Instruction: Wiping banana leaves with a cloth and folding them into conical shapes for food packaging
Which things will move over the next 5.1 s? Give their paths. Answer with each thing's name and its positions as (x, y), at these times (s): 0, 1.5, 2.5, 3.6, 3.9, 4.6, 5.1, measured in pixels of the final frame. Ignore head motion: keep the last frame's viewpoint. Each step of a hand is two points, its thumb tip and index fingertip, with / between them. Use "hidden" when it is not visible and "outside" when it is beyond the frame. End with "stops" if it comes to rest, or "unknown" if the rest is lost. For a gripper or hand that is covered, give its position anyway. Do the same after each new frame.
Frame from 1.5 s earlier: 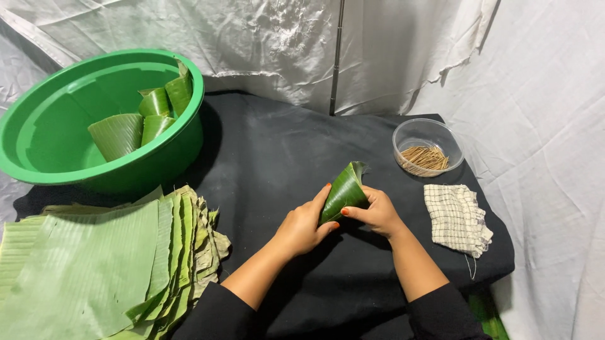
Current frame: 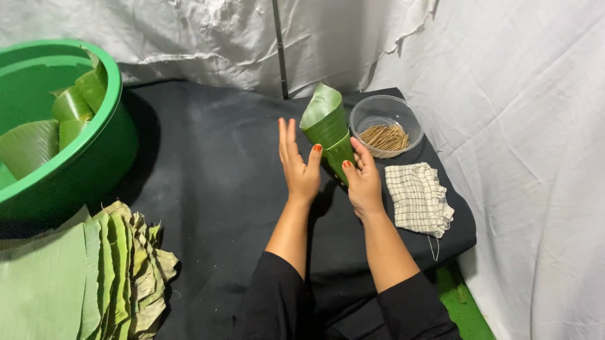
banana leaf cone: (328, 130) (328, 150) (343, 154) stops
left hand: (320, 146)/(294, 121) (337, 164)/(329, 165) (355, 165)/(348, 165) stops
right hand: (344, 161)/(354, 139) (349, 167)/(351, 154) (405, 125)/(399, 130) (389, 138)/(388, 139) (391, 145)/(388, 145) (396, 135)/(392, 137) (364, 127)/(365, 131)

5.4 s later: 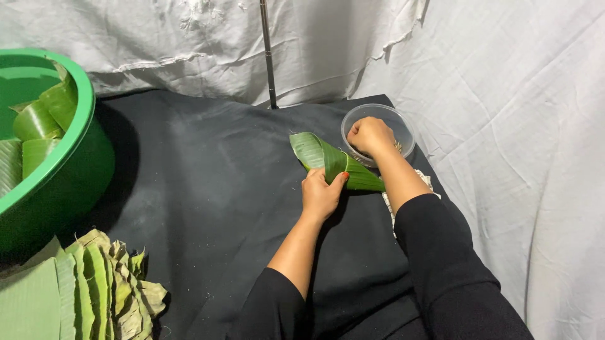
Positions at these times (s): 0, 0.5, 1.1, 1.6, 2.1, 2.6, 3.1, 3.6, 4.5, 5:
banana leaf cone: (331, 163) (330, 165) (327, 164) (319, 161) (315, 161) (301, 156) (293, 157) (296, 157) (298, 160) (301, 161)
thin wooden toothpick: hidden hidden (377, 131) (348, 148) (344, 159) (326, 162) (324, 162) (324, 163) (323, 164) (317, 167)
left hand: (346, 176)/(339, 176) (345, 177)/(338, 178) (342, 175)/(334, 175) (336, 171)/(328, 175) (333, 170)/(326, 174) (319, 163)/(313, 167) (317, 163)/(309, 167) (320, 164)/(313, 165) (324, 166)/(317, 169) (306, 160)/(300, 162)
right hand: (352, 139)/(354, 143) (354, 136)/(355, 141) (381, 124)/(383, 111) (348, 151)/(351, 147) (348, 157)/(351, 158) (337, 166)/(333, 163) (333, 167)/(332, 169) (332, 168)/(333, 172) (328, 167)/(327, 170) (323, 165)/(322, 163)

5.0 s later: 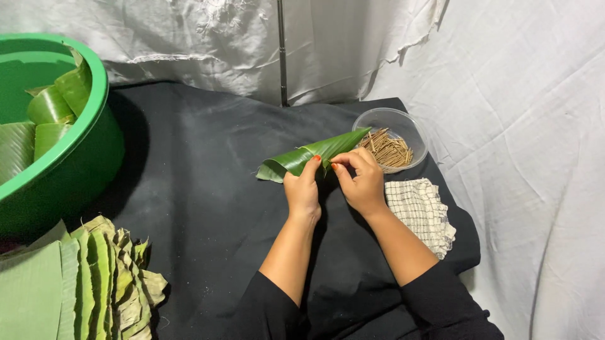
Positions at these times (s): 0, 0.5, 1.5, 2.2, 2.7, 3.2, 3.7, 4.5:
banana leaf cone: (312, 157) (314, 157) (315, 155) (318, 154) (331, 155) (327, 129) (310, 121) (365, 135)
thin wooden toothpick: (328, 164) (329, 165) (331, 167) (335, 169) (349, 171) (347, 151) (316, 148) (352, 161)
left hand: (317, 157)/(311, 158) (321, 161)/(313, 159) (323, 159)/(313, 154) (335, 164)/(323, 156) (343, 167)/(333, 163) (313, 149)/(307, 151) (329, 156)/(316, 141) (337, 165)/(336, 140)
right hand: (334, 162)/(333, 160) (333, 162)/(333, 162) (333, 167)/(336, 162) (339, 163)/(349, 163) (385, 136)/(387, 136) (398, 136)/(395, 139) (344, 163)/(351, 162) (411, 147)/(379, 125)

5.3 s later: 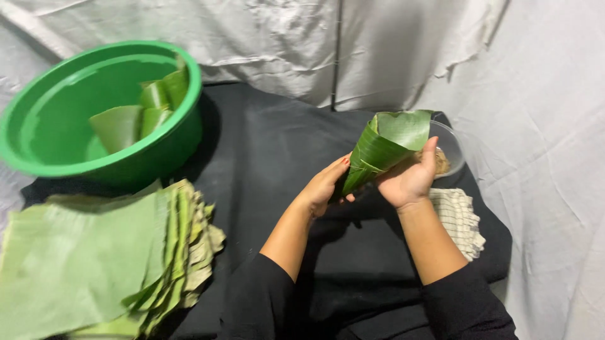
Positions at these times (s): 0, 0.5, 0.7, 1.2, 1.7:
banana leaf cone: (382, 147) (281, 110) (227, 62) (198, 63) (199, 89)
thin wooden toothpick: (367, 168) (274, 139) (214, 91) (188, 83) hidden
left hand: (348, 159)/(355, 150) (246, 128)/(261, 128) (191, 84)/(205, 86) (169, 76)/(182, 78) (187, 105)/(180, 87)
right hand: (438, 137)/(396, 125) (322, 86)/(286, 76) (263, 34)/(233, 28) (223, 47)/(222, 38) (221, 79)/(216, 38)

